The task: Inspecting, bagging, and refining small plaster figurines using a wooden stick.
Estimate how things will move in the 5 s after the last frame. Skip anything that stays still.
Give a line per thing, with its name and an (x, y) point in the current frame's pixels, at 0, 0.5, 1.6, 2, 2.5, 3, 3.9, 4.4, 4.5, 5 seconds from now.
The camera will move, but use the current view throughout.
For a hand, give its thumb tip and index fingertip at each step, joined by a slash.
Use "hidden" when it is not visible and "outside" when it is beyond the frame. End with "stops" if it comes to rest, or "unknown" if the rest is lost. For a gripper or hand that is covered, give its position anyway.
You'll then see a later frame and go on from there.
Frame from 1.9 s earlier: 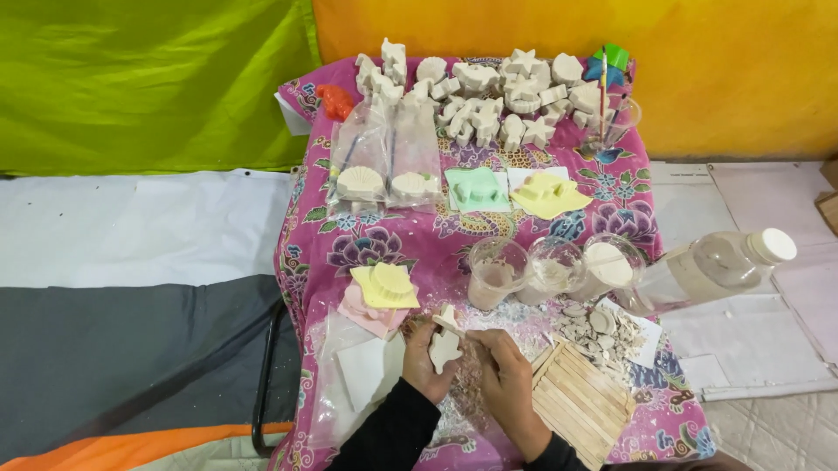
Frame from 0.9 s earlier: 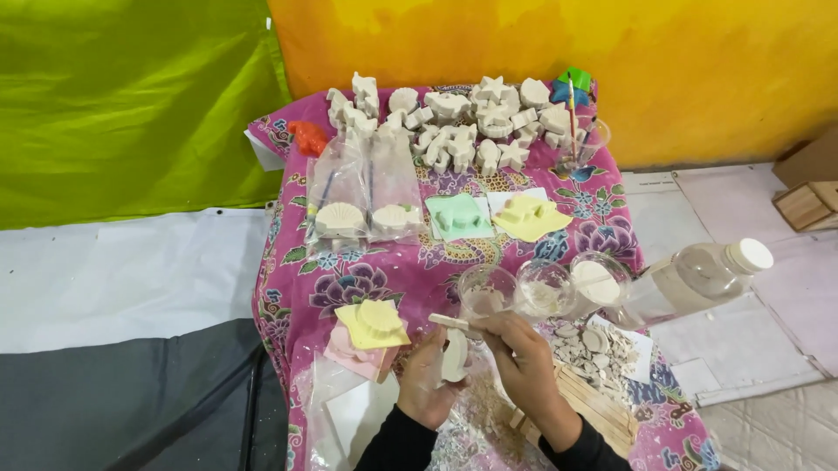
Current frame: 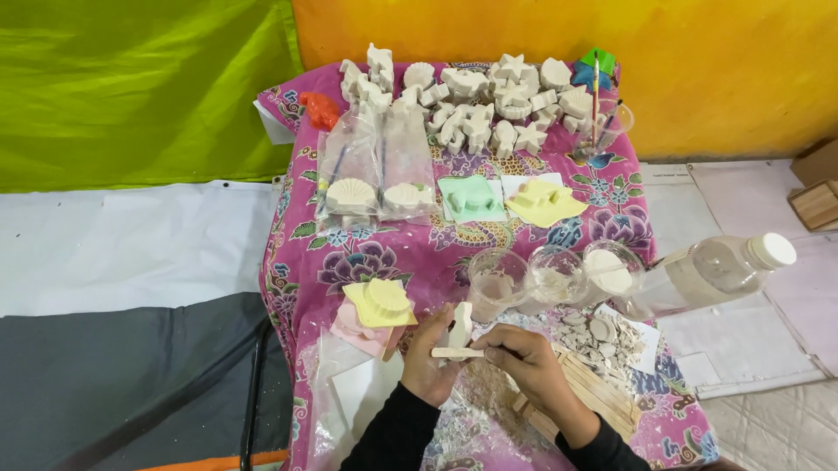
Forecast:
white plaster dolphin figurine: (460, 331) (449, 326) (447, 331) (442, 334) (454, 334) (460, 341) (449, 337) stops
flat wooden craft stick: (458, 352) (452, 340) (449, 354) (449, 350) (479, 321) (476, 319) (466, 343) (457, 348) (447, 355) (463, 327)
left hand: (444, 314)/(457, 308) (429, 305)/(449, 300) (429, 310)/(449, 305) (428, 311)/(457, 308) (450, 317)/(463, 310) (447, 314)/(469, 312) (441, 309)/(464, 307) (435, 310)/(457, 304) (437, 309)/(460, 302) (440, 317)/(464, 304)
right hand: (489, 357)/(475, 349) (479, 355)/(470, 342) (474, 372)/(463, 359) (474, 360)/(468, 350) (499, 344)/(493, 326) (496, 339)/(491, 324) (489, 360)/(480, 347) (475, 366)/(466, 352) (474, 375)/(464, 361) (487, 346)/(478, 330)

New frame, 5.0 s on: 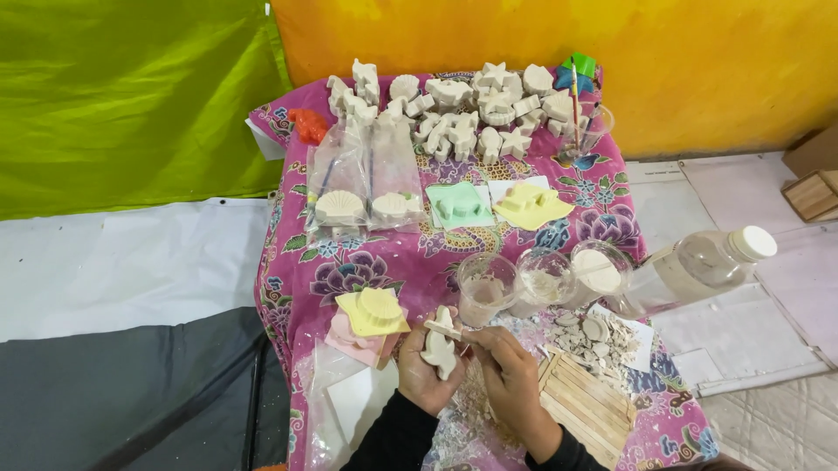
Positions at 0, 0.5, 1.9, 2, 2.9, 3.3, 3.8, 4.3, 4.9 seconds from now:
white plaster dolphin figurine: (440, 345) (438, 341) (437, 343) (443, 344) (454, 345) (455, 353) (458, 353) (452, 342) (457, 345)
flat wooden craft stick: (449, 332) (444, 357) (475, 334) (475, 329) (457, 327) (458, 348) (463, 348) (473, 331) (472, 334)
left hand: (429, 324)/(452, 310) (427, 317)/(445, 311) (429, 322)/(449, 306) (433, 322)/(445, 321) (443, 325)/(461, 323) (445, 322)/(473, 320) (448, 322)/(461, 325) stops
right hand: (474, 350)/(464, 335) (468, 374)/(458, 357) (494, 356)/(488, 338) (498, 346)/(489, 334) (484, 346)/(475, 330) (483, 361)/(472, 350) (490, 363)/(480, 352) (500, 349)/(496, 339) (499, 352)/(495, 340)

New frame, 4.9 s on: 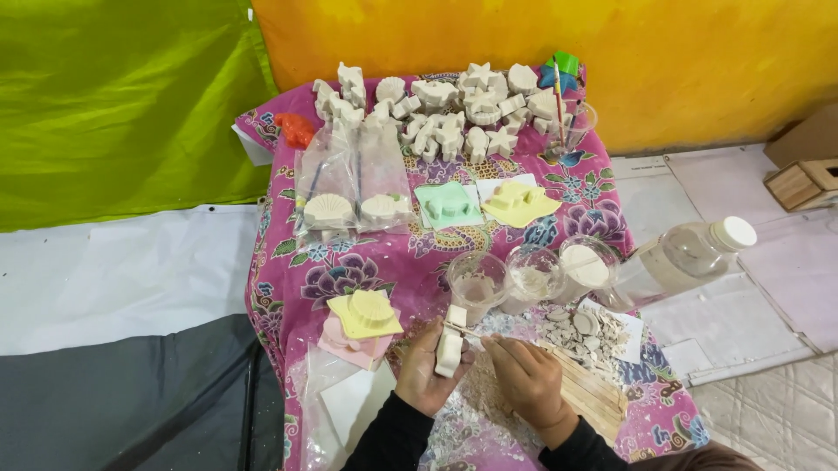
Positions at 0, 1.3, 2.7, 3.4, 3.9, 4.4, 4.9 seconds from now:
white plaster dolphin figurine: (450, 343) (457, 355) (460, 356) (462, 359) (453, 345) (449, 341) (444, 334)
flat wooden craft stick: (465, 331) (465, 351) (468, 352) (470, 356) (457, 355) (455, 364) (451, 370)
left hand: (437, 321)/(453, 318) (447, 321)/(459, 331) (450, 322)/(464, 329) (456, 328)/(466, 331) (440, 320)/(456, 322) (436, 318)/(454, 319) (427, 316)/(449, 317)
right hand: (491, 348)/(487, 336) (494, 363)/(480, 353) (496, 367)/(482, 354) (498, 372)/(485, 356) (483, 375)/(474, 360) (484, 381)/(473, 371) (477, 380)/(468, 370)

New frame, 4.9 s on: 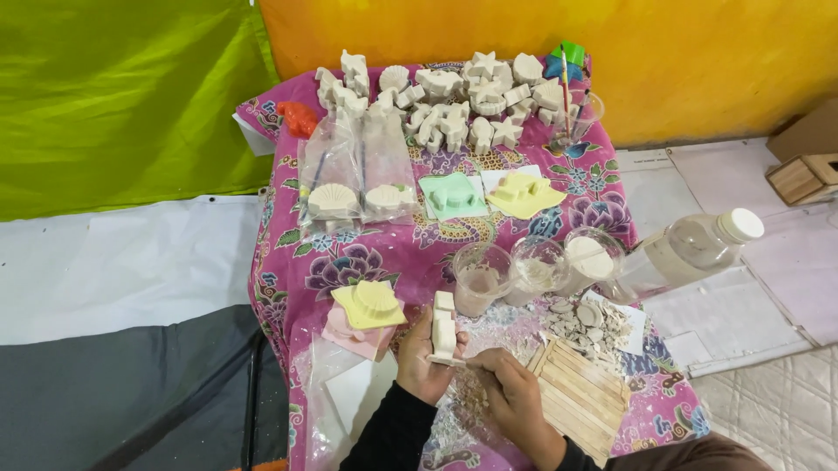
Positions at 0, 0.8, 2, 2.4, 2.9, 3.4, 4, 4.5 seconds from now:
white plaster dolphin figurine: (444, 327) (445, 333) (446, 339) (443, 339) (442, 334) (445, 340) (448, 336) (456, 342)
flat wooden craft stick: (450, 362) (457, 335) (458, 325) (458, 333) (441, 362) (467, 330) (461, 324) (467, 343)
right hand: (477, 373)/(468, 363) (476, 354)/(467, 339) (479, 345)/(469, 328) (481, 349)/(470, 334) (462, 383)/(453, 366) (490, 351)/(481, 336) (495, 347)/(478, 327) (496, 357)/(479, 344)

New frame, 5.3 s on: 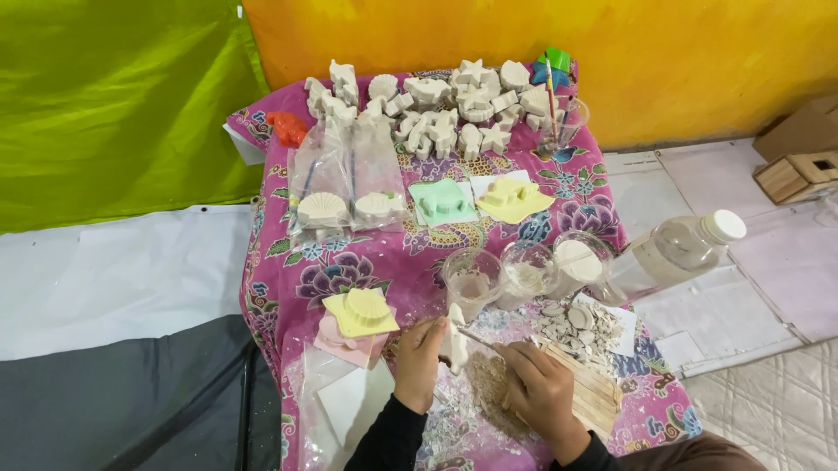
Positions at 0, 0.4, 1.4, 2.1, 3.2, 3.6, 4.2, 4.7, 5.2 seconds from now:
white plaster dolphin figurine: (456, 340) (455, 340) (452, 346) (451, 347) (451, 335) (452, 334) (440, 340) (431, 339) (427, 338)
flat wooden craft stick: (478, 339) (477, 333) (478, 355) (483, 336) (472, 336) (474, 334) (467, 341) (472, 339) (443, 345)
left hand: (441, 324)/(453, 322) (439, 323)/(453, 327) (440, 324)/(453, 322) (442, 325)/(456, 329) (439, 323)/(453, 297) (443, 324)/(455, 300) (431, 320)/(438, 317) (425, 330)/(439, 318) (415, 324)/(422, 322)
right hand: (511, 366)/(498, 346) (512, 363)/(504, 345) (506, 371)/(488, 353) (512, 349)/(504, 335) (500, 359)/(493, 348) (502, 360)/(495, 350) (495, 362)/(482, 348) (497, 363)/(488, 344) (468, 370)/(457, 352)

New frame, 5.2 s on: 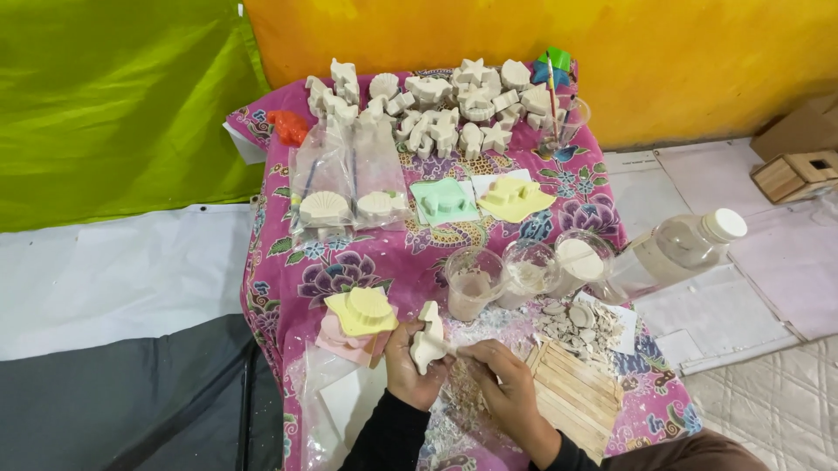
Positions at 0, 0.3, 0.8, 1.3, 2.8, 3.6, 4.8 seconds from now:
white plaster dolphin figurine: (428, 339) (433, 346) (429, 340) (429, 340) (449, 345) (441, 342) (433, 339)
flat wooden craft stick: (444, 345) (451, 325) (436, 358) (431, 373) (461, 317) (445, 357) (440, 356)
left hand: (415, 325)/(423, 323) (423, 330)/(432, 325) (417, 329)/(430, 324) (419, 326)/(431, 318) (437, 317)/(464, 329) (423, 309)/(453, 324) (411, 311)/(437, 319)
right hand: (469, 370)/(458, 352) (472, 347)/(463, 330) (461, 376)/(450, 362) (455, 388)/(445, 375) (484, 335)/(473, 318) (472, 369)/(461, 357) (471, 366)/(457, 357)

